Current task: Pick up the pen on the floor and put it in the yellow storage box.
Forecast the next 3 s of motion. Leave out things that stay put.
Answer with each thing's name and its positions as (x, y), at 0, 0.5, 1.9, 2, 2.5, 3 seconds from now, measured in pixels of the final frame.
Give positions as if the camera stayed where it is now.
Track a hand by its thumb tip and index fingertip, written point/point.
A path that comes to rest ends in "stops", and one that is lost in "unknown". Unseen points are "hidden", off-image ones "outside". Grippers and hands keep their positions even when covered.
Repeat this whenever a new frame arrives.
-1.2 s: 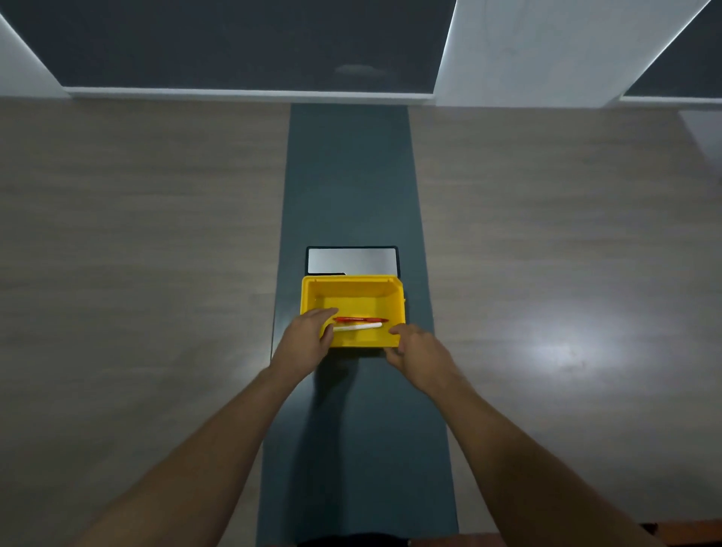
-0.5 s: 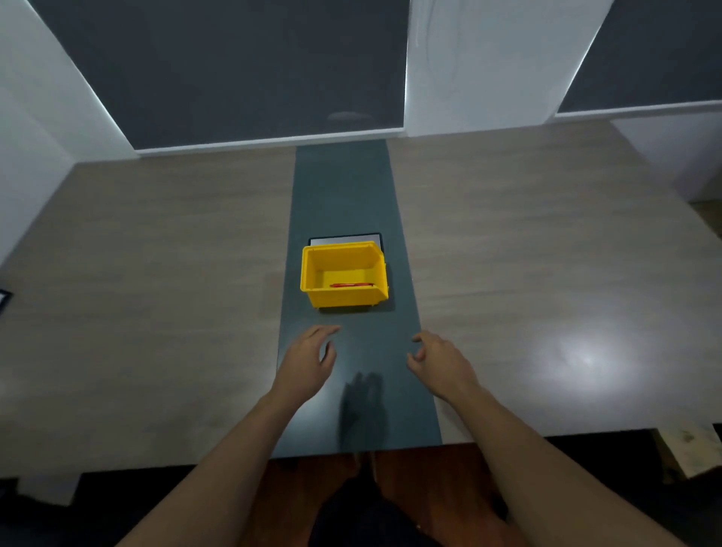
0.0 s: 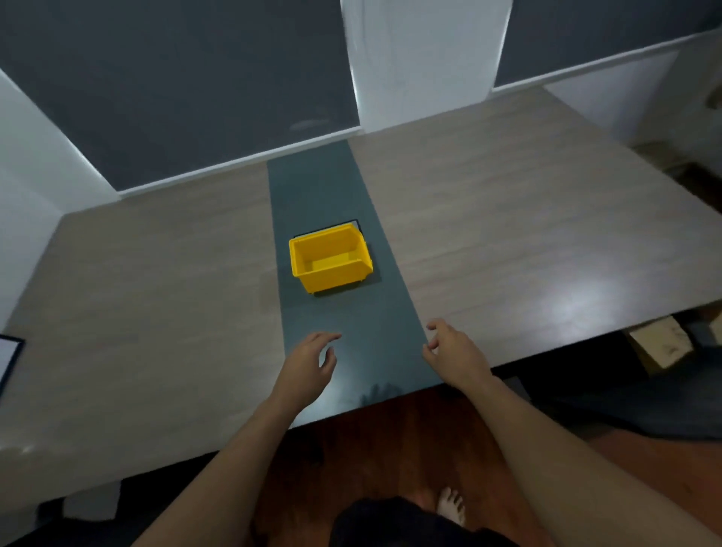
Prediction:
left hand: (331, 349)/(338, 335) (369, 406)/(383, 395) outside outside unknown
right hand: (425, 345)/(430, 328) (469, 454)/(480, 435) unknown

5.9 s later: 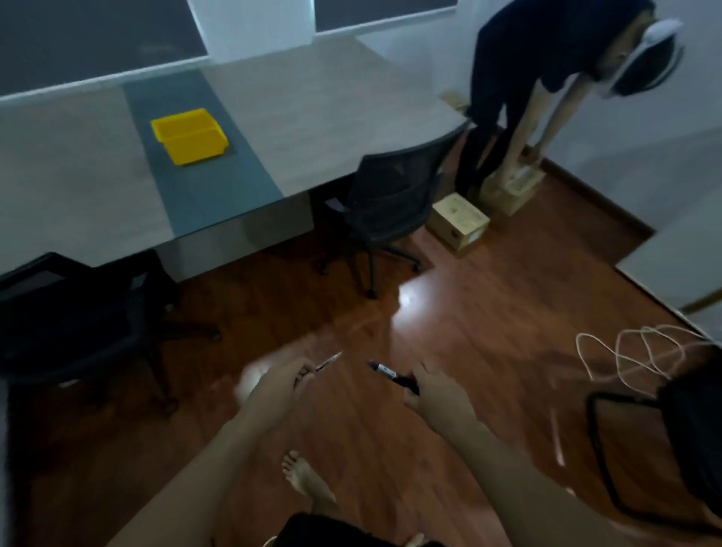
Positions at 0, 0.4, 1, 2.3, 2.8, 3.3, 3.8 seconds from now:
slim silver pen: hidden (227, 306) (182, 249) (171, 127) (155, 105) (170, 104) (186, 116)
black marker with white label: (394, 376) (309, 318) (251, 271) (223, 152) (213, 139) (208, 145) (213, 153)
right hand: (407, 389)/(409, 377) (309, 321)/(310, 313) (248, 259)/(248, 255) (220, 130)/(220, 130) (205, 117)/(205, 118) (203, 119)/(204, 121) (201, 130)/(201, 130)

